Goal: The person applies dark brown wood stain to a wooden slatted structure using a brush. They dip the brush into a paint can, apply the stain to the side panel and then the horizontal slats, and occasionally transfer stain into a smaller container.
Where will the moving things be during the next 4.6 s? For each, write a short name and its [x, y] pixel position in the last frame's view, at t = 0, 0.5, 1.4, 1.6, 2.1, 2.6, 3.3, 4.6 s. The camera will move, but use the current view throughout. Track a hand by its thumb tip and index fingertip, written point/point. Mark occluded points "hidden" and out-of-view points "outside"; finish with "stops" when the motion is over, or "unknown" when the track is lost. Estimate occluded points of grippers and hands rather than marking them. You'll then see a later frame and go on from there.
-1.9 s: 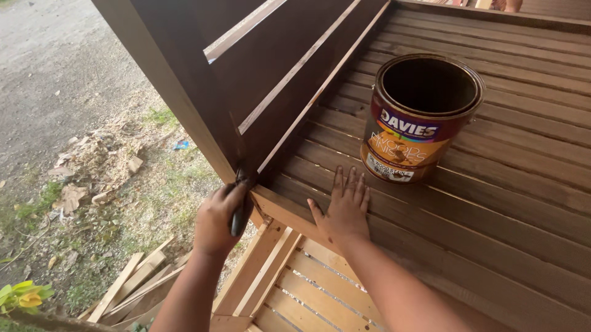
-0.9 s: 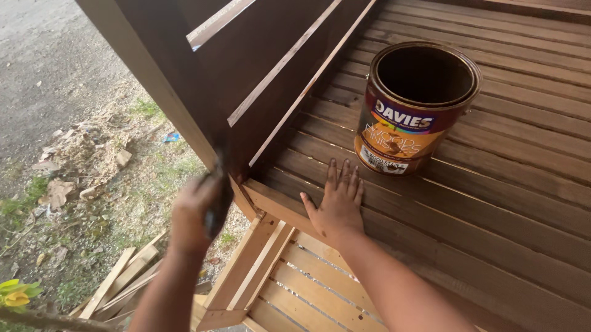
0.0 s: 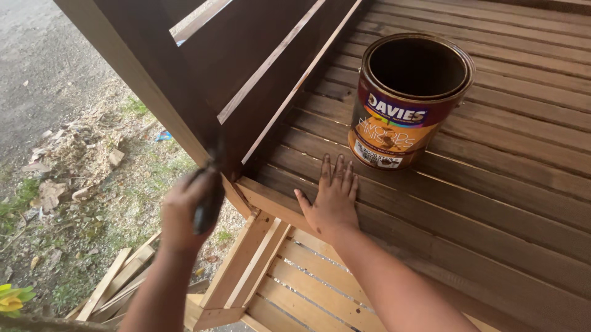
paintbrush with dark handle: [211, 184] [226, 197] [223, 191] [174, 149] [220, 192] [47, 24] [51, 7] [231, 203]
left hand: [220, 187]/[218, 171] [228, 205]/[231, 182] [228, 197]/[231, 178] [187, 144]/[189, 146] [222, 200]/[226, 180] [84, 47]/[62, 19] [88, 20]/[79, 8] [237, 208]/[236, 190]
right hand: [297, 191]/[330, 154] [298, 191]/[331, 154] [298, 190]/[330, 154] [298, 189]/[331, 153] [299, 189]/[331, 155] [298, 187]/[330, 152] [297, 187]/[331, 153] [339, 186]/[371, 158]

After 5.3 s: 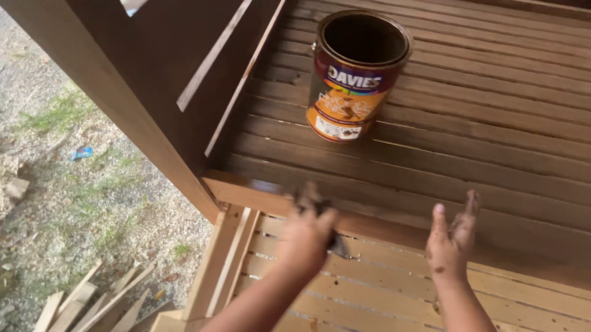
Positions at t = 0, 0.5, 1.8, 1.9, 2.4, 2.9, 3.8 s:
paintbrush with dark handle: [316, 214] [413, 224] [478, 229] [516, 237] outside [534, 236] [339, 199]
left hand: [319, 239]/[329, 219] [422, 225]/[421, 211] [487, 232]/[485, 226] [527, 243]/[526, 235] outside [546, 243]/[543, 235] [348, 198]/[334, 197]
right hand: [440, 209]/[471, 192] [510, 229]/[544, 213] [550, 328]/outside outside outside [590, 318]/outside [514, 295]/[570, 287]

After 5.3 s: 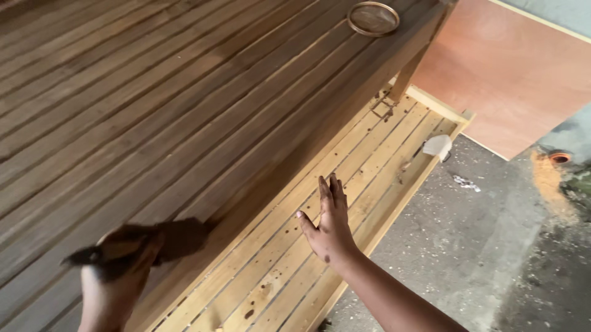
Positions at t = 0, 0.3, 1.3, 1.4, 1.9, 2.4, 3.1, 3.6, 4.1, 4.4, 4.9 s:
paintbrush with dark handle: [143, 246] [175, 230] [361, 63] [361, 61] [284, 131] [146, 206] [328, 76] [249, 147] [208, 191] [313, 92] [336, 60]
left hand: [164, 236]/[162, 233] [187, 221]/[186, 219] [369, 64]/[361, 56] [370, 62]/[362, 56] [295, 131]/[287, 124] [161, 205]/[155, 199] [332, 72]/[326, 70] [260, 146]/[250, 147] [208, 184]/[203, 184] [313, 103]/[307, 93] [343, 58]/[336, 60]
right hand: [299, 214]/[322, 177] [294, 216]/[319, 180] [407, 137]/[430, 111] [407, 133]/[429, 106] [369, 149]/[388, 113] [351, 166]/[369, 127] [384, 107]/[396, 72] [354, 99]/[361, 60] [353, 99]/[357, 62] [371, 97]/[374, 62] [373, 94]/[377, 60]

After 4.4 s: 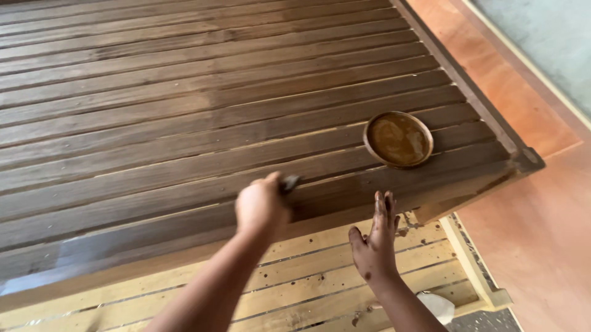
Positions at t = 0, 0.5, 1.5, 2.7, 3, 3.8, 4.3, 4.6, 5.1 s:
paintbrush with dark handle: [286, 187] [340, 164] outside outside outside outside outside outside outside
left hand: [277, 200]/[280, 185] [348, 167]/[342, 163] outside outside outside outside outside outside outside
right hand: [353, 227]/[377, 192] [355, 226]/[382, 192] [175, 262]/[185, 222] outside outside outside outside outside outside

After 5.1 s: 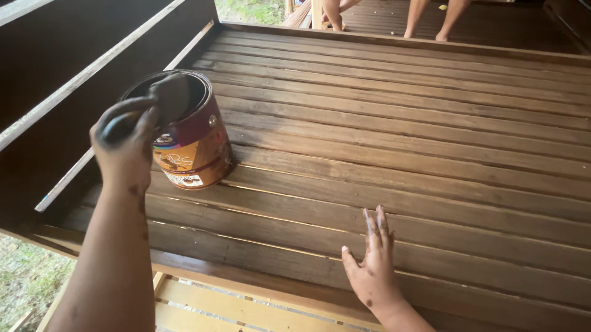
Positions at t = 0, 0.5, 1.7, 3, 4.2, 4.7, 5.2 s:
paintbrush with dark handle: [148, 109] [151, 117] [521, 269] [240, 212] outside outside outside
left hand: [151, 110]/[149, 101] [134, 129]/[139, 125] [534, 264]/[524, 262] [253, 212]/[253, 210] outside outside outside
right hand: [344, 249]/[366, 213] [352, 261]/[377, 225] outside outside/[495, 302] outside outside outside

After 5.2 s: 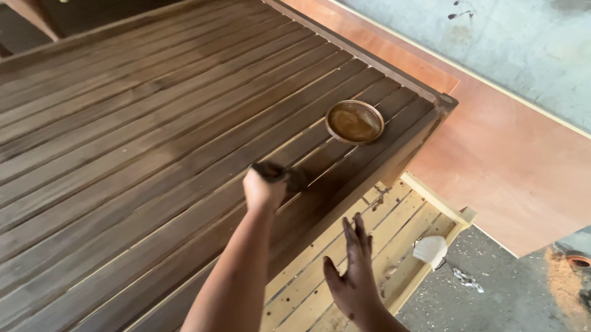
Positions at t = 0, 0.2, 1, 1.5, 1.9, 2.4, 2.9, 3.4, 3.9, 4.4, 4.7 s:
paintbrush with dark handle: [279, 174] [226, 210] outside [201, 238] [319, 148] [263, 186] outside outside outside outside outside
left hand: [285, 175]/[280, 172] [232, 210]/[229, 207] outside [201, 245]/[196, 234] [327, 145]/[322, 141] [270, 186]/[266, 180] outside outside outside outside outside
right hand: [325, 259]/[344, 219] [284, 281]/[301, 237] outside/[176, 330] [291, 298]/[307, 255] [369, 254]/[385, 213] [323, 249]/[331, 207] [206, 316]/[197, 268] outside outside outside outside

